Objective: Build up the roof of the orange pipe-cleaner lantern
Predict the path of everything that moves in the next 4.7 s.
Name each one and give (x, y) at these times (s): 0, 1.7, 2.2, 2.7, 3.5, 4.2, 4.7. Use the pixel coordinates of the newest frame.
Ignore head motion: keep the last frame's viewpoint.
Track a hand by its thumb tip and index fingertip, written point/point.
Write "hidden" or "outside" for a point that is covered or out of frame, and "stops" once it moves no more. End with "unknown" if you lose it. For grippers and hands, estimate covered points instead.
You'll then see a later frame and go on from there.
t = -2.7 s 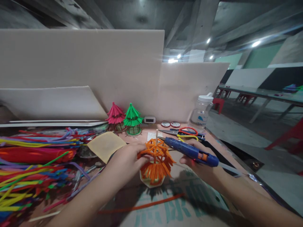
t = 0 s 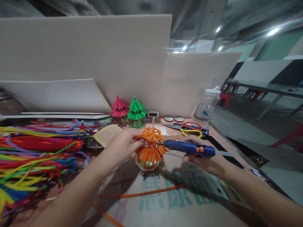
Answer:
blue hot glue gun: (187, 148) (172, 121) (164, 125) stops
long orange pipe cleaner: (138, 138) (91, 172) (132, 185) (182, 201) (181, 181) (185, 187) (184, 186)
left hand: (145, 142)/(147, 145) (122, 115)/(125, 124) unknown
right hand: (182, 156)/(179, 145) (170, 125)/(171, 125) (166, 130)/(166, 126) (163, 145)/(161, 148) (161, 139)/(166, 143) (161, 145)/(165, 151) (162, 144)/(165, 149)

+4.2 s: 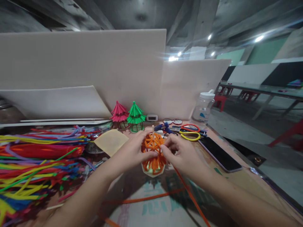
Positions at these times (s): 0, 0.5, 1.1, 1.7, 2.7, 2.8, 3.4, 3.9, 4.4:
left hand: (158, 154)/(156, 132) (159, 155)/(157, 134) (150, 136)/(153, 124) (151, 138)/(156, 125) (152, 138)/(156, 125) (152, 138)/(156, 125) (152, 136)/(155, 125) (151, 135)/(154, 123) (155, 141)/(153, 127)
right hand: (161, 147)/(166, 152) (163, 146)/(166, 151) (164, 146)/(166, 150) (162, 147)/(162, 142) (162, 146)/(159, 141) (162, 147)/(159, 141) (162, 147)/(159, 141) (161, 147)/(159, 141) (169, 149)/(174, 160)

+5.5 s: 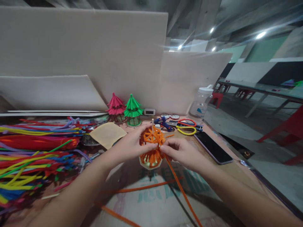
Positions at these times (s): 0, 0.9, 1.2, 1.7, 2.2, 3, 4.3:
long orange pipe cleaner: (177, 180) (177, 175) (177, 174) (176, 175) (177, 178) (177, 181) (167, 176)
left hand: (157, 145)/(154, 127) (158, 145)/(158, 127) (157, 143)/(155, 119) (156, 141)/(156, 120) (154, 148)/(151, 120) (151, 146)/(155, 129) (149, 136)/(151, 123)
right hand: (160, 146)/(166, 155) (157, 133)/(157, 135) (157, 133)/(157, 136) (157, 132)/(156, 136) (166, 127)/(166, 130) (157, 148)/(162, 157) (168, 135)/(171, 145)

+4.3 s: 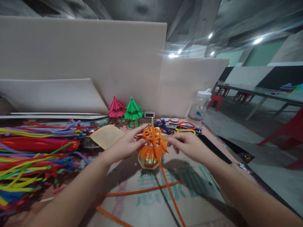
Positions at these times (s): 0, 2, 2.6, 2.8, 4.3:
orange pipe-cleaner lantern: (151, 148) (142, 141) (144, 141) stops
scissors with red and yellow handles: (183, 127) (194, 143) (180, 149) stops
long orange pipe cleaner: (166, 179) (144, 179) (145, 179) (146, 178) (145, 175)
left hand: (149, 139)/(150, 126) (138, 152)/(138, 142) stops
right hand: (167, 138)/(170, 148) (189, 149)/(183, 143) (176, 159)/(174, 152) (175, 158)/(173, 152) (173, 157)/(173, 150)

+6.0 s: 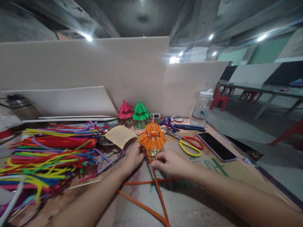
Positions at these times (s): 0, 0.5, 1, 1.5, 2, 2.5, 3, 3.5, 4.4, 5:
long orange pipe cleaner: (158, 187) (172, 179) (181, 161) (181, 162) (179, 161) (179, 161) (180, 161) (181, 164) (187, 168) (166, 125)
left hand: (146, 151)/(150, 146) (145, 150)/(149, 145) (136, 143)/(135, 144) (151, 115)/(154, 118) (152, 122)/(154, 123) (152, 122)/(153, 125) (152, 121)/(154, 122) (147, 141)/(143, 130) (140, 122)/(139, 123) (155, 119)/(158, 117)
right hand: (150, 165)/(156, 168) (159, 146)/(163, 160) (172, 133)/(170, 138) (169, 138)/(168, 146) (169, 139)/(167, 147) (168, 140)/(167, 147) (169, 139)/(167, 147) (169, 136)/(171, 145) (175, 144)/(172, 157) (168, 129)/(164, 131)

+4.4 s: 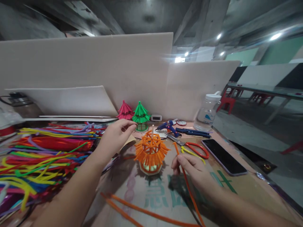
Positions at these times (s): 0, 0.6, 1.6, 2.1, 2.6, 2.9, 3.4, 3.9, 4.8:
orange pipe-cleaner lantern: (151, 153) (151, 153) (150, 153) (150, 153) (149, 152) (150, 154) (150, 155) (150, 155) (158, 151)
long orange pipe cleaner: (188, 186) (166, 132) (170, 136) (171, 138) (160, 121) (158, 122) (165, 120) (173, 143) hidden
left hand: (138, 127)/(137, 128) (153, 125)/(157, 123) (151, 125)/(151, 123) (145, 124)/(148, 122) (146, 132)/(148, 134) (145, 135)/(149, 136) (148, 131)/(150, 132) (151, 125)/(155, 123) (147, 150)/(150, 136)
right hand: (175, 155)/(172, 169) (168, 136)/(163, 138) (162, 149)/(155, 144) (166, 139)/(160, 138) (152, 125)/(151, 128) (153, 126)/(152, 131) (158, 122)/(154, 125) (167, 144)/(166, 144) (170, 142)/(165, 145)

